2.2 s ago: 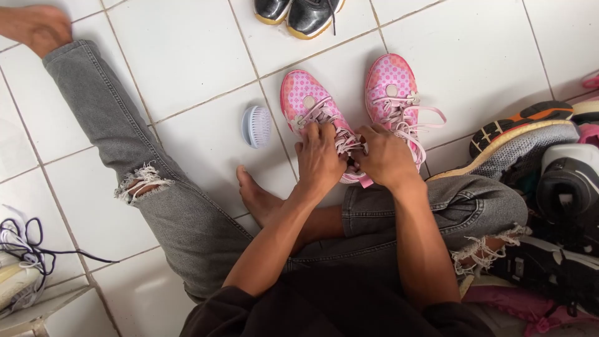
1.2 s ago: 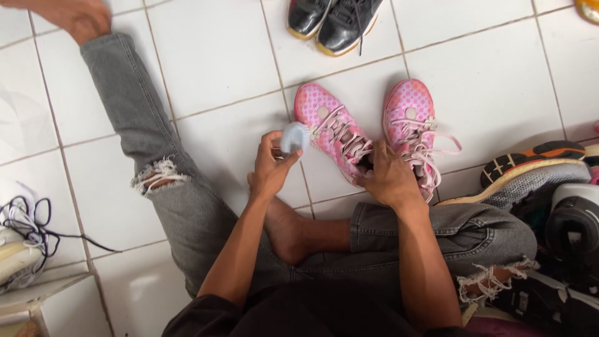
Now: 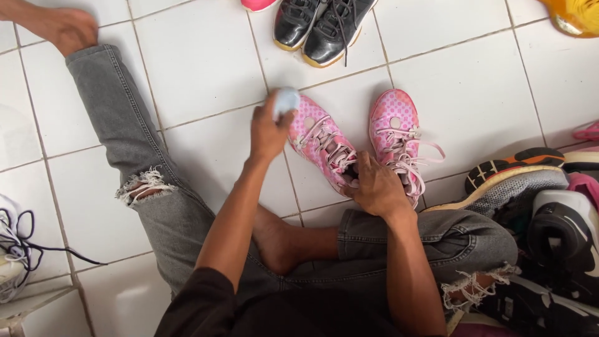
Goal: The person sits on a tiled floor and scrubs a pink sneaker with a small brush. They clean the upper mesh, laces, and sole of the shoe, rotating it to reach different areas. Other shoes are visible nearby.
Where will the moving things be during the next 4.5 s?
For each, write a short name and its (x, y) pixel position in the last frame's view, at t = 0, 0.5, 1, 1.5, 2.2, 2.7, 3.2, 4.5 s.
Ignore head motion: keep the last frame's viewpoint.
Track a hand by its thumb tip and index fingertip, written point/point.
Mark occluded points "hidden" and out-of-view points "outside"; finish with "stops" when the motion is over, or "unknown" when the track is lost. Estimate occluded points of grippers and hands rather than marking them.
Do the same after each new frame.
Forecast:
small pale blue scrub brush: (285, 103) (314, 125) (291, 108) (311, 144) (280, 128) (290, 125) (285, 105) (314, 115)
left hand: (292, 112)/(278, 90) (321, 139)/(318, 108) (298, 120)/(284, 95) (318, 158)/(309, 127) (286, 139)/(270, 116) (299, 137)/(287, 108) (293, 114)/(277, 92) (328, 123)/(317, 98)
right hand: (344, 187)/(360, 165) (344, 191)/(360, 167) (343, 189)/(360, 164) (346, 189)/(363, 162) (343, 189)/(361, 151) (345, 192)/(361, 153) (343, 191)/(359, 151) (344, 190)/(358, 160)

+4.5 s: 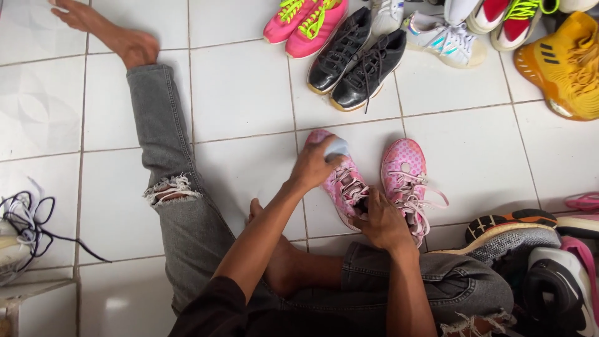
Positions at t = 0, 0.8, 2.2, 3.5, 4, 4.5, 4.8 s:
small pale blue scrub brush: (335, 149) (306, 131) (298, 159) (296, 151) (300, 147) (274, 152) (288, 149)
left hand: (346, 158)/(340, 135) (316, 139)/(303, 120) (307, 159)/(293, 146) (303, 150)/(288, 140) (311, 149)/(298, 138) (282, 150)/(268, 141) (299, 149)/(284, 136)
right hand: (353, 221)/(369, 195) (351, 223)/(368, 187) (361, 214)/(349, 185) (359, 221)/(336, 194) (359, 224)/(333, 196) (358, 223)/(337, 194) (360, 221)/(342, 190)

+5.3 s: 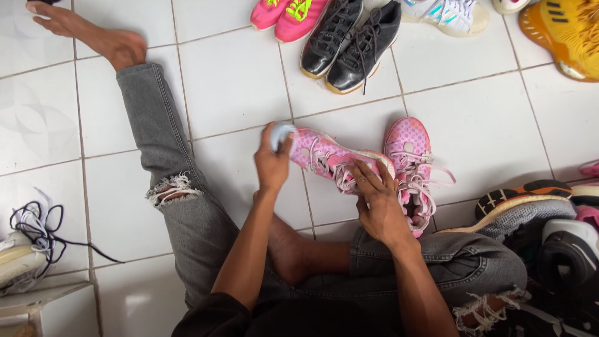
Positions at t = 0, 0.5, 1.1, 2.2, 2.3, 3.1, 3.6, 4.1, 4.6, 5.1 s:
small pale blue scrub brush: (282, 138) (342, 161) (321, 161) (324, 146) (335, 159) (339, 153) (342, 156) (345, 172) (337, 160) (329, 158)
left hand: (290, 135)/(274, 122) (358, 167)/(351, 144) (334, 170)/(316, 148) (335, 154)/(317, 128) (348, 172)/(333, 139) (350, 165)/(336, 133) (350, 166)/(341, 133) (357, 186)/(352, 149) (346, 170)/(337, 137) (342, 168)/(329, 134)
right hand: (361, 203)/(347, 167) (364, 200)/(354, 165) (361, 173)/(382, 151) (370, 157)/(380, 150) (369, 156)/(380, 149) (370, 155)/(372, 147) (380, 155)/(373, 147) (385, 147)/(377, 145) (382, 153)/(371, 167) (388, 155)/(364, 160)

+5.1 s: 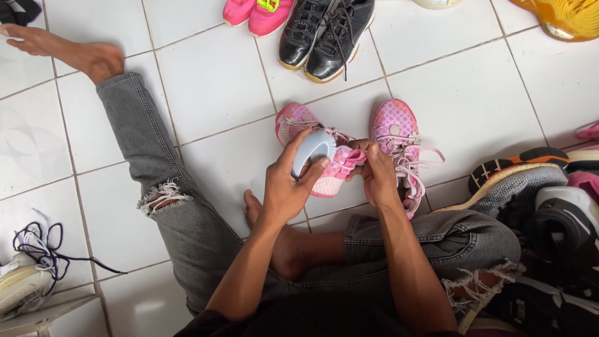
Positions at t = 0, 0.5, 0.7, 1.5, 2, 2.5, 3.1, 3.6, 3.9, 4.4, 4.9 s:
pink patterned sneaker: (316, 148) (334, 131) (335, 128) (331, 137) (334, 138) (337, 138) (326, 133) (326, 134) (329, 137) (377, 121) (381, 131)
small pale blue scrub brush: (314, 153) (304, 150) (317, 158) (284, 150) (293, 153) (301, 157) (281, 167) (275, 165) (285, 159) (280, 146) (316, 170)
left hand: (327, 162)/(310, 128) (316, 156)/(296, 129) (329, 164)/(309, 133) (288, 148)/(271, 129) (307, 168)/(279, 128) (320, 177)/(288, 131) (285, 161)/(276, 150) (284, 164)/(274, 154) (295, 157)/(282, 139) (302, 158)/(269, 125) (326, 182)/(323, 158)
right hand: (375, 143)/(353, 151) (353, 149)/(340, 155) (342, 157)/(343, 153) (335, 170)/(340, 155) (328, 162)/(329, 157) (325, 166)/(328, 164) (316, 170)/(330, 162) (311, 166)/(334, 158) (340, 139)/(326, 146) (339, 155)/(357, 128) (346, 156)/(355, 129)

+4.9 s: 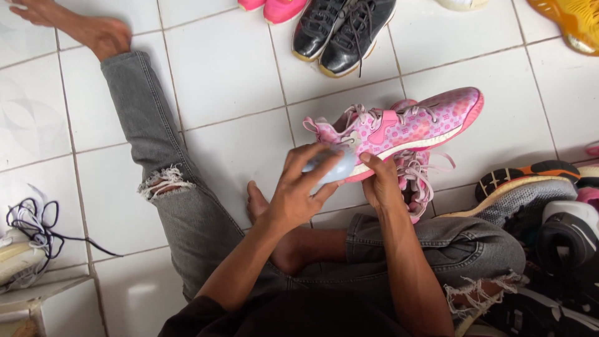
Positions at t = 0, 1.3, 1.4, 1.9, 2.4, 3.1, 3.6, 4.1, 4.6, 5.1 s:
pink patterned sneaker: (398, 129) (415, 135) (417, 133) (425, 140) (416, 153) (407, 150) (398, 149) (402, 144) (392, 141) (355, 135)
small pale blue scrub brush: (331, 165) (318, 148) (329, 160) (345, 165) (329, 160) (321, 153) (340, 169) (337, 162) (332, 158) (322, 155)
left hand: (340, 177)/(342, 153) (332, 156)/(306, 125) (345, 170)/(321, 138) (362, 179)/(339, 143) (345, 169)/(323, 135) (337, 161)/(314, 128) (356, 178)/(338, 141) (353, 173)/(334, 135) (347, 166)/(323, 132) (334, 163)/(313, 130)
right hand: (360, 153)/(370, 126) (374, 144)/(388, 126) (372, 143)/(391, 123) (375, 146)/(393, 135) (359, 165)/(375, 144) (350, 159)/(369, 133) (341, 167)/(355, 145) (339, 159)/(360, 137) (346, 161)/(367, 135) (340, 162)/(353, 140)

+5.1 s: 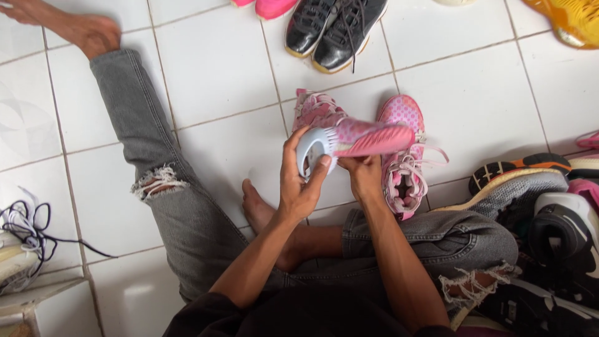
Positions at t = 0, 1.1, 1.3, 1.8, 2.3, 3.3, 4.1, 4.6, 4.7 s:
pink patterned sneaker: (348, 132) (355, 138) (356, 140) (361, 137) (360, 142) (353, 148) (346, 156) (339, 158) (337, 165)
small pale blue scrub brush: (315, 152) (324, 144) (332, 151) (304, 130) (312, 135) (333, 159) (342, 153) (353, 151) (354, 148)
left hand: (327, 159)/(305, 127) (333, 150)/(315, 119) (344, 160)/(329, 125) (313, 133)/(292, 110) (322, 138)/(300, 112) (349, 164)/(331, 131) (356, 156)/(339, 123) (371, 164)/(355, 118) (372, 161)/(349, 111)
right hand: (334, 159)/(346, 137) (397, 149)/(405, 132) (400, 149)/(409, 131) (407, 139)/(413, 134) (404, 148)/(413, 137) (395, 152)/(402, 137) (383, 160)/(385, 121) (367, 163)/(373, 132) (372, 165)/(380, 128)

